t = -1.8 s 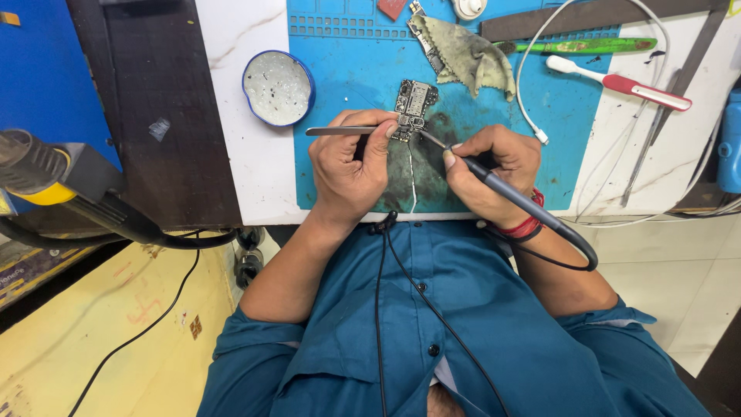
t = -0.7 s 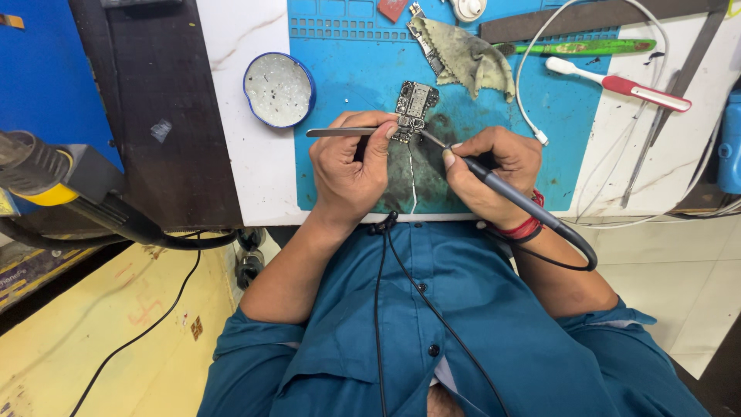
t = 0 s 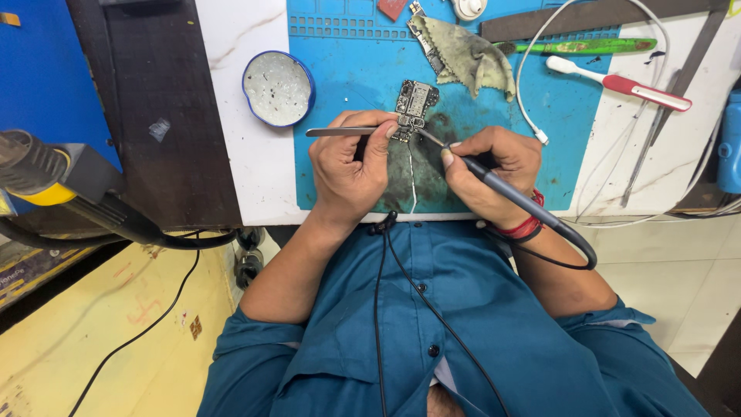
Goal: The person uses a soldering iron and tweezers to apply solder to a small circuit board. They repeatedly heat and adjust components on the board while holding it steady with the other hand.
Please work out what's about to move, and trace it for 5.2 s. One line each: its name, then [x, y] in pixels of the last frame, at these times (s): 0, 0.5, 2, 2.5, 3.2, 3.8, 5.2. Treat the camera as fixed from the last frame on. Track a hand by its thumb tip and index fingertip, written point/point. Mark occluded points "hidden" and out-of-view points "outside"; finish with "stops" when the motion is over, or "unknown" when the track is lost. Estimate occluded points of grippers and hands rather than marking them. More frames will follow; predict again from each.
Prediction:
grey soldering iron: [493, 182] [493, 183] [489, 185] [488, 185] [489, 186] [456, 181] [472, 197]
small black circuit board: [413, 110] [413, 111] [413, 110] [414, 109] [415, 111] [412, 116] [395, 114]
right hand: [451, 153]/[462, 153] [450, 153]/[461, 154] [444, 160]/[455, 157] [444, 159]/[453, 157] [445, 160]/[454, 157] [440, 151]/[433, 129] [437, 169]/[447, 165]

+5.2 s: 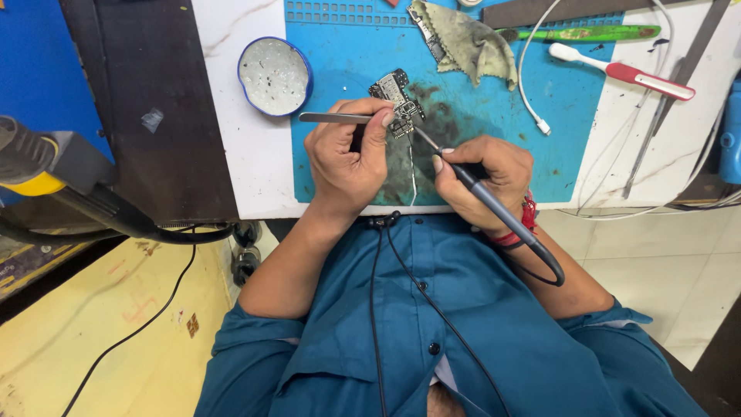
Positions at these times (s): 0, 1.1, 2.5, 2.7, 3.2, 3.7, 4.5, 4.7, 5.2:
grey soldering iron: [477, 189] [478, 189] [466, 171] [439, 145] [474, 159] [469, 175] stops
metal tweezers: [342, 118] [341, 120] [342, 114] [339, 113] [330, 114] stops
left hand: [388, 108]/[385, 104] [387, 110]/[385, 105] [389, 105]/[385, 101] [388, 105]/[384, 100] [380, 102]/[379, 98] stops
right hand: [441, 159]/[451, 155] [441, 158]/[451, 153] [424, 147]/[438, 118] [398, 143]/[422, 95] [445, 140]/[461, 108] [435, 151]/[449, 147] stops

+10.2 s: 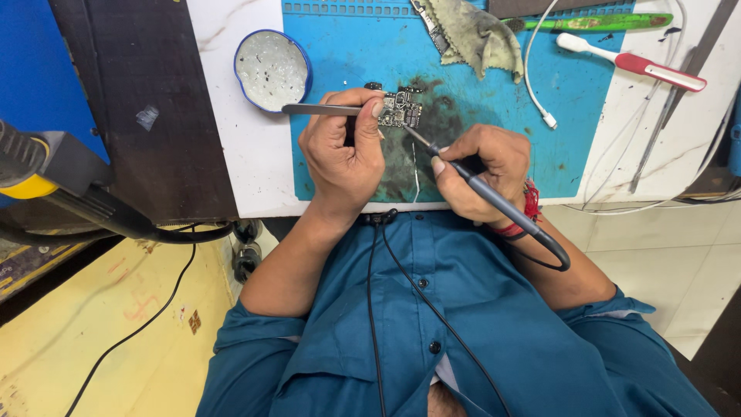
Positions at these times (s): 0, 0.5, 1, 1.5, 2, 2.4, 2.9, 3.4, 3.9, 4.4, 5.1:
grey soldering iron: [474, 182] [474, 183] [458, 176] [477, 165] [482, 177] stops
metal tweezers: [328, 110] [328, 111] [327, 116] [317, 119] [334, 122] [345, 127] stops
left hand: [376, 98]/[378, 95] [377, 99]/[377, 96] [375, 101]/[375, 94] [367, 102]/[368, 95] [380, 106]/[378, 101] [389, 111]/[387, 105] stops
right hand: [440, 159]/[453, 156] [442, 159]/[452, 156] [426, 150]/[424, 134] [445, 143]/[461, 106] [446, 145]/[459, 142] [441, 150]/[455, 147] stops

